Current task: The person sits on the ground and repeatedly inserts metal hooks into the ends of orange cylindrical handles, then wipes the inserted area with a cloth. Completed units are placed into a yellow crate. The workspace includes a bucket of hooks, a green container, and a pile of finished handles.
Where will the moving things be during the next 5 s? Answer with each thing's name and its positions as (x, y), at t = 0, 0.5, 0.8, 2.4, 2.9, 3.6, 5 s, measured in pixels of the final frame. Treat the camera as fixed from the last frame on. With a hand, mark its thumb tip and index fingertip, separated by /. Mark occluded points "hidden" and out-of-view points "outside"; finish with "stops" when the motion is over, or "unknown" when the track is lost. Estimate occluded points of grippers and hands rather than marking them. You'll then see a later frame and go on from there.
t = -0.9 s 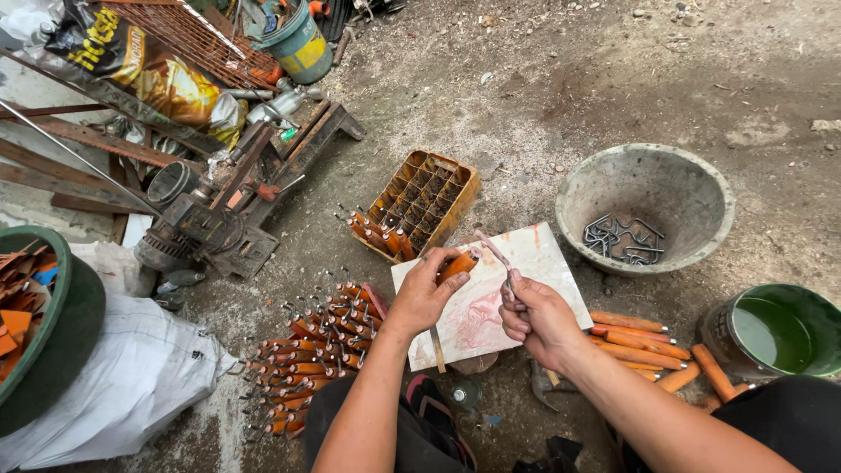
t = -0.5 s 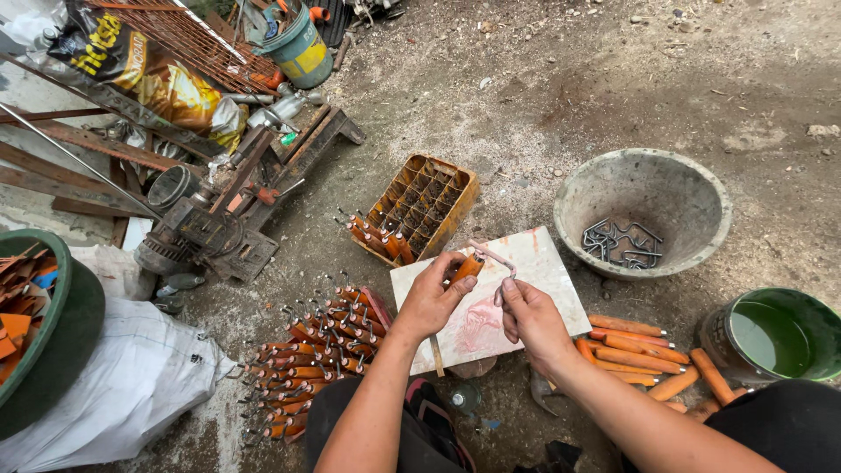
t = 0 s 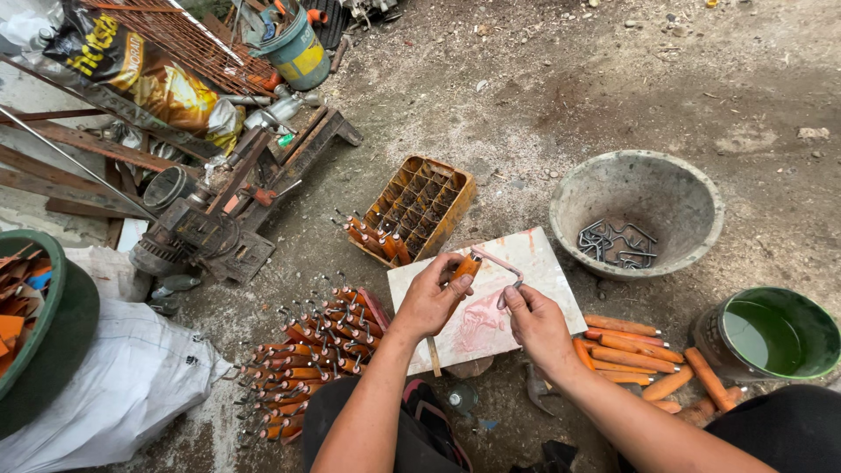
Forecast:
orange wooden handle: (463, 271) (450, 278) (439, 295) (476, 323) (485, 329) (460, 321) (487, 349)
bent metal hook: (501, 263) (512, 274) (506, 279) (495, 257) (460, 252) (434, 243) (455, 266)
left hand: (472, 277)/(467, 263) (463, 288)/(457, 266) (455, 306)/(454, 285) (493, 301)/(476, 286) (483, 298)/(440, 253) (471, 282)/(457, 253) (494, 303)/(472, 274)
right hand: (509, 291)/(502, 309) (527, 294)/(531, 315) (527, 299)/(541, 301) outside (496, 311)/(482, 329) (477, 304)/(461, 340) (501, 336)/(487, 340)

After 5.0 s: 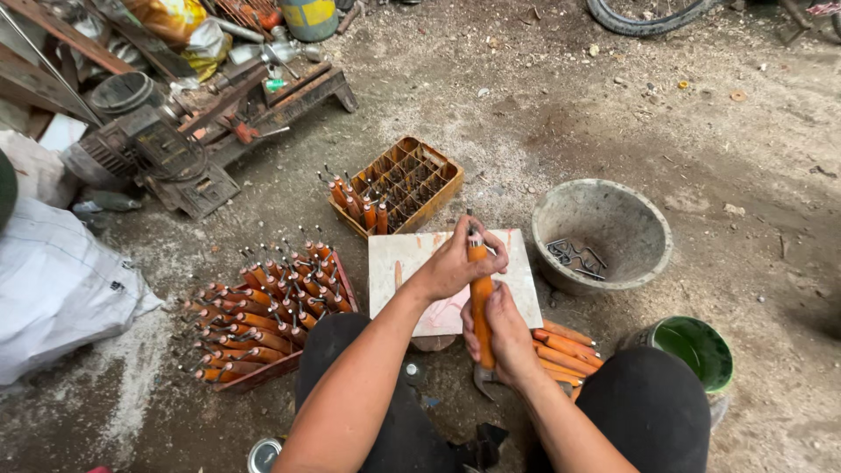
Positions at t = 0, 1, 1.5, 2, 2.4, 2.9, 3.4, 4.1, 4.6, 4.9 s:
orange wooden handle: (481, 302) (491, 309) (490, 303) (497, 298) (493, 295) (490, 294) (484, 290) (487, 267) (489, 264) (487, 286)
bent metal hook: (470, 223) (486, 227) (484, 223) (492, 221) (486, 218) (484, 217) (479, 219) (500, 216) (498, 222) (498, 246)
left hand: (501, 261)/(482, 235) (518, 280)/(501, 244) (519, 266)/(495, 232) (454, 213)/(430, 194) (435, 212)/(426, 208) (469, 231)/(458, 221) (501, 259)/(482, 218) (511, 260)/(504, 219) (506, 263)/(508, 227) (511, 281)/(509, 255)
right hand: (496, 293)/(479, 296) (512, 291)/(481, 301) (513, 278)/(480, 292) (497, 280)/(481, 286) (469, 289)/(478, 287) (467, 289)/(475, 284) (469, 310)/(474, 278) (668, 373)/(669, 371) (677, 345)/(701, 363) (651, 333)/(641, 316)

